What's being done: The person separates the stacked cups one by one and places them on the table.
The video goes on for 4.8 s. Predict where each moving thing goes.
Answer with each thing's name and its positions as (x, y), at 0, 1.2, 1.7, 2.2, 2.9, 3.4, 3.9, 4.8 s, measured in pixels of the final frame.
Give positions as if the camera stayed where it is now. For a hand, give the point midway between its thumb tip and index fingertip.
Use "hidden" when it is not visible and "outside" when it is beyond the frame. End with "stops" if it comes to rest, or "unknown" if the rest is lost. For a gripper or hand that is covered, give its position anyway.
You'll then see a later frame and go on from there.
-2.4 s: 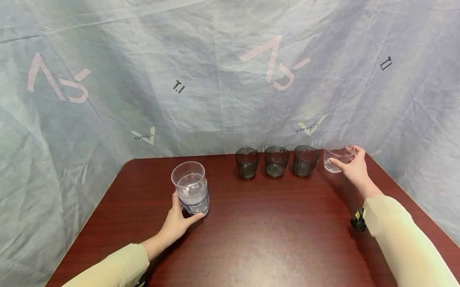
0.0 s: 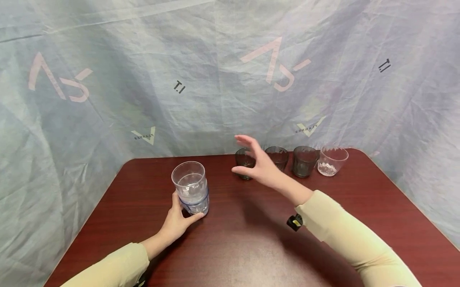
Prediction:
clear round cup: (190, 181) (189, 180) (189, 177) (197, 165) (229, 158) (246, 168) (250, 178) (249, 186)
right hand: (236, 153) (193, 179) (193, 177) (201, 163) (234, 156) (249, 167) (255, 177) (253, 185)

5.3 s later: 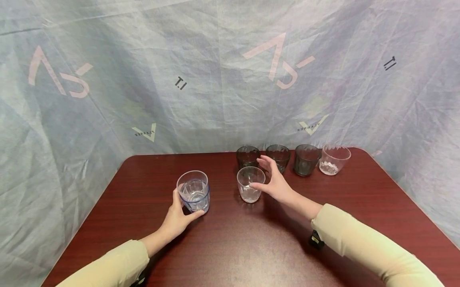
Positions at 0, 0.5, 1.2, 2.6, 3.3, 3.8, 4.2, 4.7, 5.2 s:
clear faceted cup: (193, 190) (193, 190) (193, 190) (193, 189) (193, 185) (196, 175) (209, 170) (243, 161) (281, 156)
right hand: (256, 171) (238, 164) (207, 181) (197, 185) (197, 182) (202, 172) (215, 167) (248, 158) (288, 153)

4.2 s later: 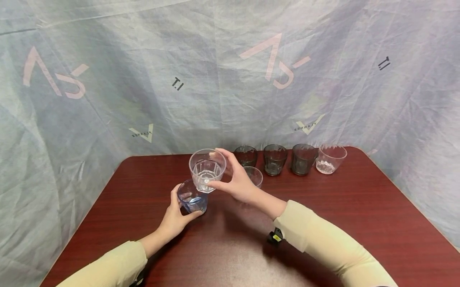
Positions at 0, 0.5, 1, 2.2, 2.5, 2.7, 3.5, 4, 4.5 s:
clear faceted cup: (207, 170) (240, 160) (278, 155) (288, 178) (283, 181) stops
blue translucent cup: (193, 198) (193, 198) (193, 198) (193, 198) (193, 198) (193, 198) (193, 195) (194, 195) (199, 181)
left hand: (193, 198) (192, 198) (192, 198) (193, 199) (192, 198) (192, 199) (192, 198) (193, 197) (197, 182)
right hand: (213, 167) (246, 158) (285, 153) (293, 175) (289, 178) (288, 178) (290, 175) (301, 171) (313, 172)

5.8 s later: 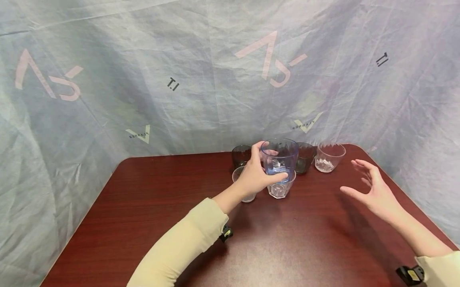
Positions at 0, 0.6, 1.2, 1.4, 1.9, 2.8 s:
blue translucent cup: (279, 160) (307, 158) (311, 162) (313, 164) (316, 172) (312, 179)
left hand: (278, 158) (308, 155) (312, 158) (313, 160) (316, 166) (315, 176)
right hand: (350, 174) (351, 177) (347, 174) (347, 174) (349, 175) (331, 193)

